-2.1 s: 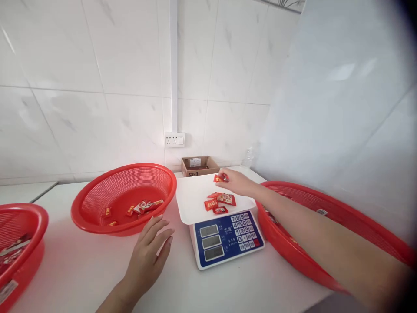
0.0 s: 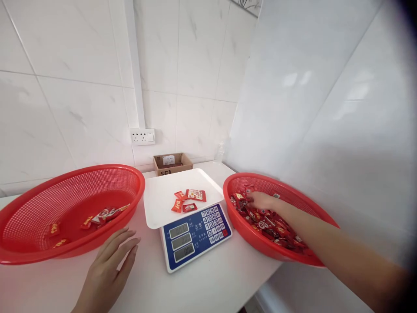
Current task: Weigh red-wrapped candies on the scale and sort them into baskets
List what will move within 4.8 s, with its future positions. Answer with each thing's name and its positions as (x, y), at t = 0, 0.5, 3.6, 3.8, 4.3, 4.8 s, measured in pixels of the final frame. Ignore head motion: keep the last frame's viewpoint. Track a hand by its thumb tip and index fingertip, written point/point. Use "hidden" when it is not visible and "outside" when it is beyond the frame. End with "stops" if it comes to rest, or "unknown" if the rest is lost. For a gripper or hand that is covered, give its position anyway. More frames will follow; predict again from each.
handful of red-wrapped candies: (188, 201) (188, 201) (188, 201) (188, 201) (188, 201) (180, 197)

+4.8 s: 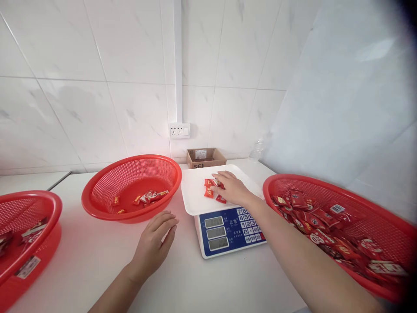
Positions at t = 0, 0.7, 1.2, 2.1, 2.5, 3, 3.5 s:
handful of red-wrapped candies: (215, 190) (217, 193) (225, 191) (225, 191) (225, 191) (232, 192) (230, 192)
left hand: (173, 228)/(180, 223) (173, 228)/(179, 223) (173, 228)/(180, 222) (183, 228)/(191, 221) (226, 203)/(224, 186) (246, 199)/(241, 187) (243, 195)/(236, 183)
right hand: (213, 186)/(213, 176) (210, 192)/(210, 186) (243, 184)/(241, 178) (235, 269)/(237, 279) (239, 273)/(237, 282) stops

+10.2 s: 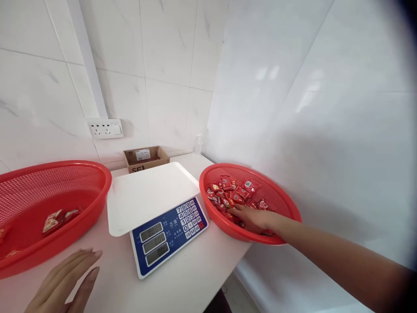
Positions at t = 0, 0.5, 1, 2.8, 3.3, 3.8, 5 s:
red candy with white round logo: hidden (236, 184) (233, 177) (161, 198) stops
red and black wrapped candy: hidden hidden hidden (238, 194) (193, 172) (174, 179) (163, 186)
right hand: (244, 229)/(227, 209) (236, 192)/(230, 181) (229, 176)/(228, 174) (236, 203)/(238, 200) (193, 181)/(194, 178) (170, 184)/(177, 181) (218, 193)/(225, 194)

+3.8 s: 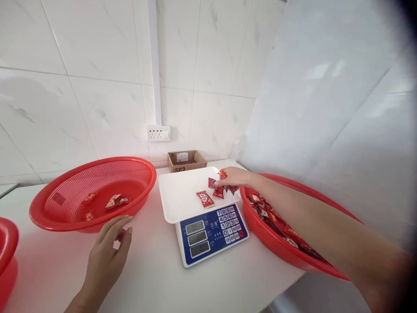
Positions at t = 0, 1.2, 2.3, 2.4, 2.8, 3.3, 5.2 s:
red and black wrapped candy: (216, 182) (205, 186) (205, 186) (205, 184) (207, 176) hidden hidden
right hand: (214, 186)/(220, 184) (263, 204)/(272, 206) (212, 185)/(211, 180) (205, 187)/(206, 182) (209, 179)/(207, 172) (256, 186)/(247, 185) (297, 226)/(286, 214)

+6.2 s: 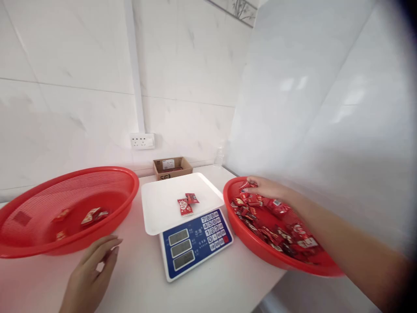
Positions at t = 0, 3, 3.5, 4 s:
flat red candy packet: (248, 185) (201, 201) stops
small red-wrapped candy: hidden hidden (259, 215) (251, 191)
right hand: (243, 189)/(245, 189) (247, 212)/(248, 214) (266, 228)/(258, 222) (247, 200)/(248, 199)

